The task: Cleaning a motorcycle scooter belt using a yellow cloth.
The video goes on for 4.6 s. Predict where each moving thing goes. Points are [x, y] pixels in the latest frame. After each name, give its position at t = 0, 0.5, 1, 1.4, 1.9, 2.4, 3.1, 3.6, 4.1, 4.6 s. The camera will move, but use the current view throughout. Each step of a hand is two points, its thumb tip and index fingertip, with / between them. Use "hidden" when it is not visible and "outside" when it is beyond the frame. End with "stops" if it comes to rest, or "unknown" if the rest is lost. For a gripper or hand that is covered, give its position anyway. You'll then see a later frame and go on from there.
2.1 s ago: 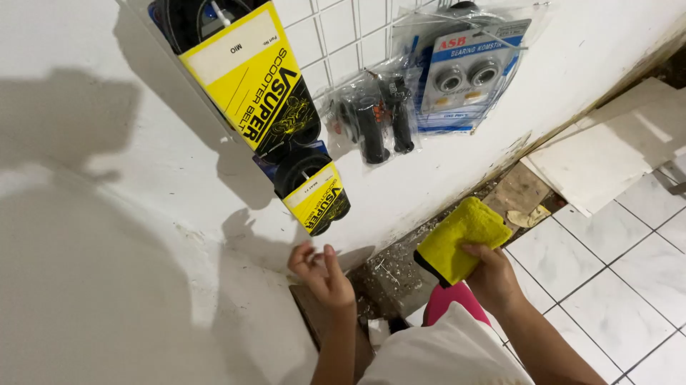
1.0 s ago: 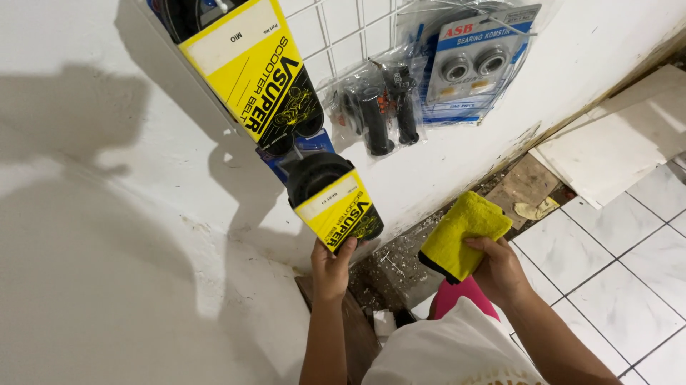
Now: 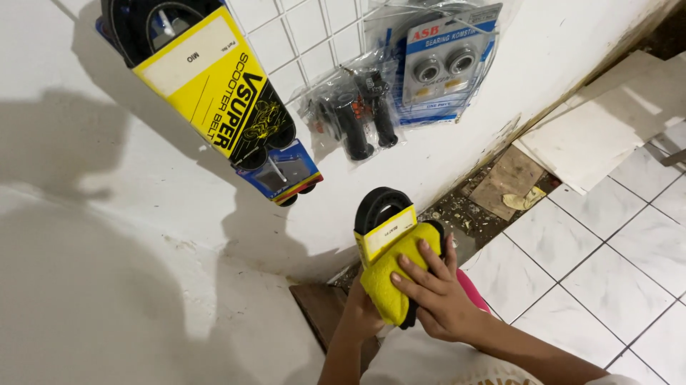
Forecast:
black scooter belt in yellow sleeve: [390, 237] [392, 239] [389, 235] [401, 266] [404, 265] [395, 241] [392, 252] [391, 244] [396, 243] [398, 238]
yellow cloth with black trim: [401, 272] [399, 271] [394, 266] [407, 243] [407, 235] [399, 243] [396, 258] [402, 255] [409, 252] [412, 252]
left hand: [397, 292]/[387, 253] [397, 295]/[391, 254] [393, 298]/[385, 257] [398, 311]/[405, 270] [380, 283]/[402, 263] [364, 257]/[387, 245] [361, 288]/[394, 253] [387, 273]/[390, 249] [396, 276]/[393, 252] [399, 273]/[396, 250]
right hand: [418, 293]/[395, 274] [423, 290]/[390, 274] [418, 290]/[386, 267] [425, 273]/[397, 241] [421, 263]/[399, 229] [419, 266]/[389, 241] [412, 290]/[384, 257] [416, 297]/[408, 217] unknown

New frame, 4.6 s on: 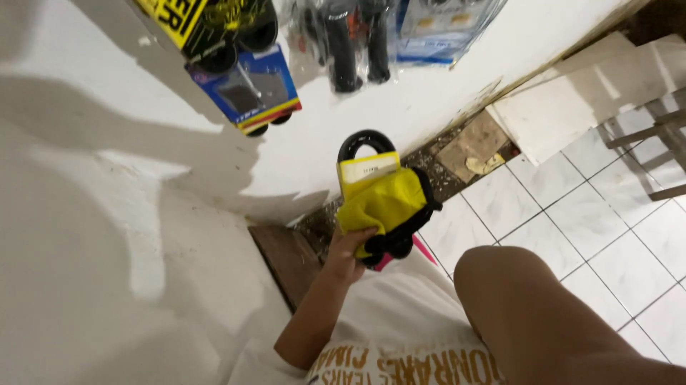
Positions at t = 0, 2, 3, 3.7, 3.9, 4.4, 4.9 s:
black scooter belt in yellow sleeve: [375, 194] [375, 188] [377, 207] [372, 211] [377, 215] stops
yellow cloth with black trim: [387, 210] [388, 205] [376, 226] [383, 220] [412, 217] [422, 212] [392, 227]
left hand: [371, 229]/[370, 206] [372, 231]/[371, 205] [354, 228]/[369, 208] [358, 221]/[378, 208] [354, 220]/[383, 212] [353, 225]/[379, 212] [353, 232]/[347, 202]

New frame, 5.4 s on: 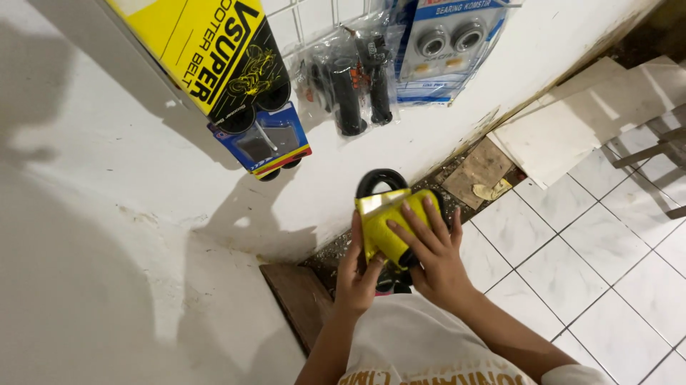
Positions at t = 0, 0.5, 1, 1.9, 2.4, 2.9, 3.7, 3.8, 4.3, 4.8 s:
black scooter belt in yellow sleeve: [386, 226] [392, 236] [395, 240] [394, 239] [392, 236] [389, 230] [390, 235] stops
yellow cloth with black trim: [401, 225] [405, 220] [409, 213] [412, 215] [402, 225] [390, 246] [399, 230] [414, 209] [418, 208] [407, 220]
left hand: [381, 254]/[356, 215] [384, 258]/[362, 219] [389, 261]/[365, 218] [388, 269]/[364, 222] [389, 269]/[366, 225] [386, 268]/[363, 225] [389, 269]/[372, 226] [391, 269]/[368, 224] [390, 270]/[368, 227] [389, 272]/[371, 232]
right hand: [419, 257]/[393, 221] [419, 252]/[388, 217] [423, 246]/[395, 209] [425, 250]/[399, 211] [407, 254]/[387, 220] [404, 265]/[376, 239] [410, 241]/[382, 226] [421, 236]/[390, 214] [424, 234]/[397, 206] [404, 240]/[387, 223]

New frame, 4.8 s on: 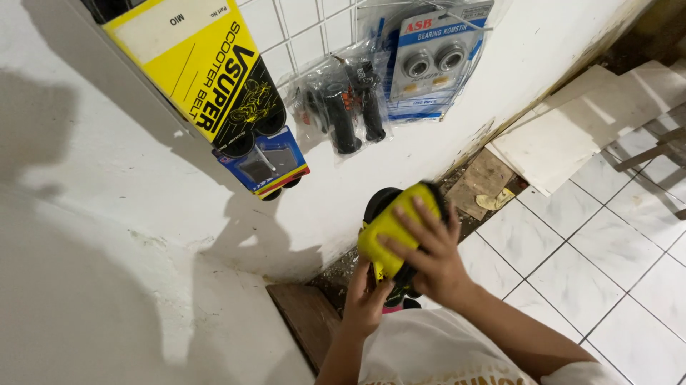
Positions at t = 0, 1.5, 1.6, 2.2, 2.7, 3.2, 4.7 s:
yellow cloth with black trim: [402, 227] [394, 236] [409, 211] [410, 223] [400, 233] [393, 245] [411, 202]
right hand: [401, 246]/[382, 230] [394, 249]/[376, 237] [405, 238]/[386, 219] [400, 248]/[391, 225] [398, 250]/[384, 236] [397, 256]/[379, 246] [397, 232]/[386, 213]

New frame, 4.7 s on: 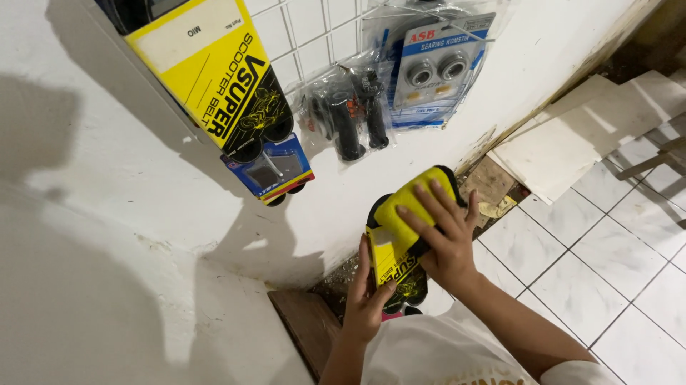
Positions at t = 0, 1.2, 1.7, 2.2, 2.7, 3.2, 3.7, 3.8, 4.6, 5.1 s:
yellow cloth with black trim: [417, 207] [414, 230] [403, 256] [407, 231] [404, 233] [386, 261] [416, 220] [411, 226] [402, 231] [382, 260]
left hand: [392, 282]/[367, 240] [392, 284]/[370, 242] [389, 285]/[366, 242] [391, 286]/[369, 243] [391, 288]/[369, 245] [386, 288]/[368, 247] [391, 288]/[369, 243] [391, 288]/[368, 244] [392, 286]/[369, 245] [387, 287]/[373, 252]
right hand: [403, 237]/[392, 218] [407, 256]/[394, 236] [404, 275]/[410, 251] [409, 255]/[406, 236] [418, 256]/[403, 230] [408, 272]/[395, 245] [418, 251]/[414, 224] [417, 252]/[413, 224] [411, 249]/[409, 224] [400, 266]/[390, 244]

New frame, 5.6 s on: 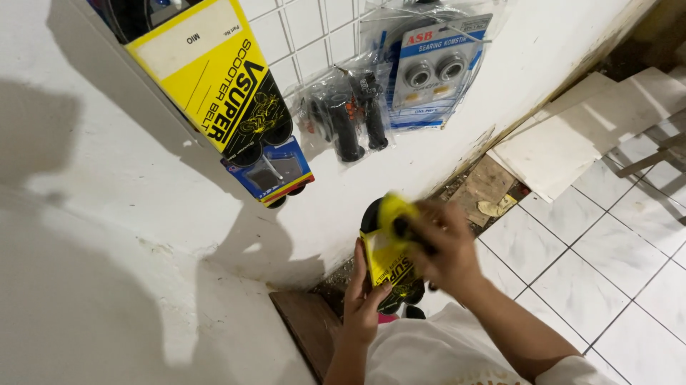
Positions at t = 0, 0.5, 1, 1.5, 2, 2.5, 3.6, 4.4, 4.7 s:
yellow cloth with black trim: [401, 222] [418, 223] [415, 234] [384, 254] [382, 257] [386, 257] [385, 246] [410, 239] [397, 234]
right hand: [404, 251]/[398, 222] [422, 250]/[419, 219] [423, 258]/[415, 228] [401, 273]/[387, 247] [398, 274]/[387, 247] [404, 273]/[394, 243] [399, 270]/[392, 240] [417, 267]/[414, 234] [410, 263]/[402, 232]

